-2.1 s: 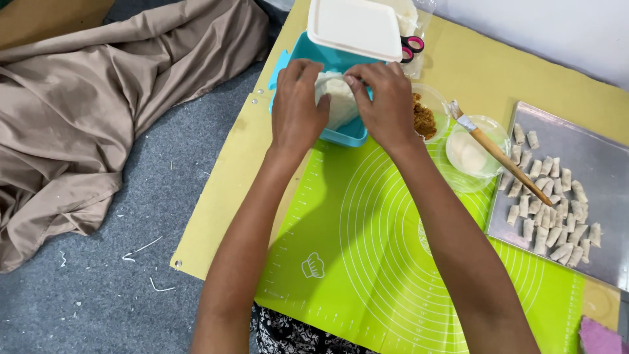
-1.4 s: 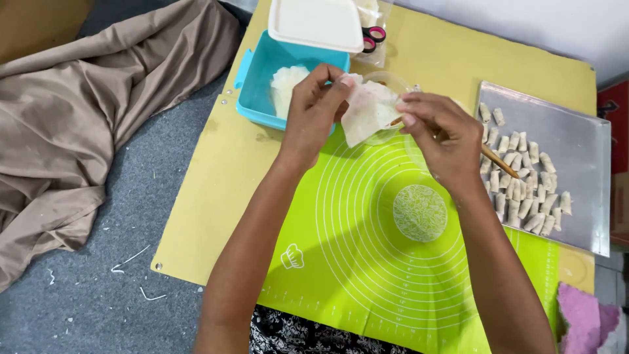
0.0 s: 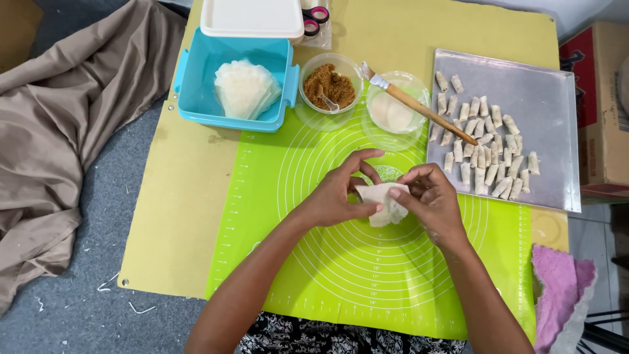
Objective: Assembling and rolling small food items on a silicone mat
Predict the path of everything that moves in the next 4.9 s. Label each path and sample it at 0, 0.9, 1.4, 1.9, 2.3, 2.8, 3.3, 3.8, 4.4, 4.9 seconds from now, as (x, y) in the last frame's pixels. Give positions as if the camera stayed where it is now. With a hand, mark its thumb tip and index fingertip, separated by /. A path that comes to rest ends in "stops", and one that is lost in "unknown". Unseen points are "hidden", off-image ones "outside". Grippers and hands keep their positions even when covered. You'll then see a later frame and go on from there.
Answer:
thin white triangular pastry wrapper: (384, 203) (382, 187) (383, 190) (383, 194) stops
small clear plastic spoon: (329, 102) (329, 102) (329, 102) (329, 102) (329, 102) (327, 96) (333, 96) (333, 100) (337, 98) (349, 104)
dollop of brown filling: hidden hidden hidden hidden hidden hidden hidden (314, 94) (318, 93) (331, 99)
left hand: (376, 209)/(381, 153) (366, 196)/(375, 164) (368, 202)/(372, 194) (351, 205)/(362, 192) (315, 112)/(318, 114) stops
right hand: (394, 192)/(410, 178) (390, 204)/(389, 193) (392, 207)/(398, 203) (404, 210)/(403, 199) (347, 132)/(355, 122) (336, 106)/(334, 105) (342, 100)/(342, 101) (342, 106)/(339, 110) (351, 102)/(348, 103) (368, 109)/(366, 111)

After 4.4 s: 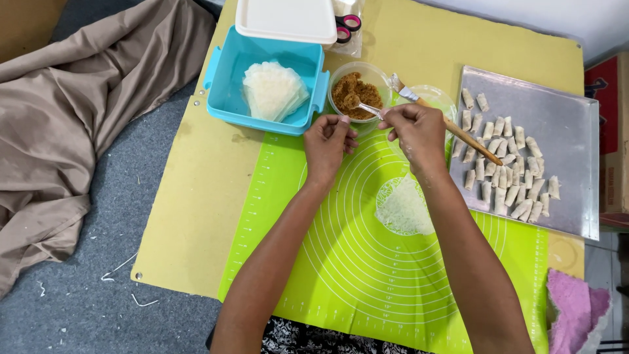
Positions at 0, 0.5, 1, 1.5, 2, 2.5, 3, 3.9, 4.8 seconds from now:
small clear plastic spoon: (368, 107) (379, 114) (435, 182) (434, 218) (433, 218) (441, 212) (414, 156) (359, 110) (366, 111)
dollop of brown filling: (352, 100) (364, 107) (418, 173) (414, 207) (410, 208) stops
left hand: (346, 119)/(349, 122) (345, 121)/(350, 124) (366, 160)/(369, 149) (400, 209)/(407, 205) (397, 213)/(402, 209) (394, 205)/(400, 202) (380, 162)/(377, 163) (349, 119)/(354, 123) (416, 135)/(407, 144)
right hand: (386, 113)/(382, 113) (402, 121)/(400, 122) (466, 191)/(462, 191) (456, 228)/(454, 226) (456, 232)/(453, 233) (466, 227)/(463, 226) (443, 167)/(438, 169) (375, 107)/(379, 129) (494, 141)/(485, 138)

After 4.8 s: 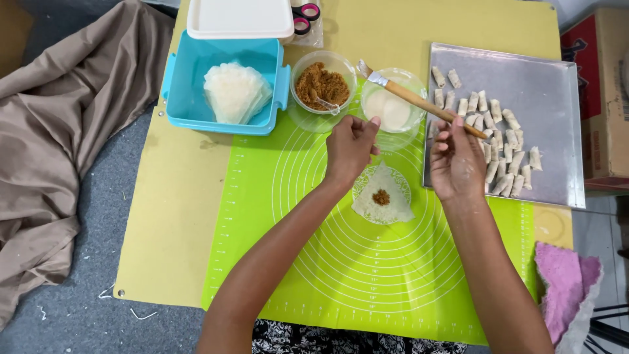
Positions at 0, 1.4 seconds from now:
wooden-handled pastry brush: (422, 102) (471, 138)
right hand: (457, 119)/(449, 117) (514, 146)/(503, 141)

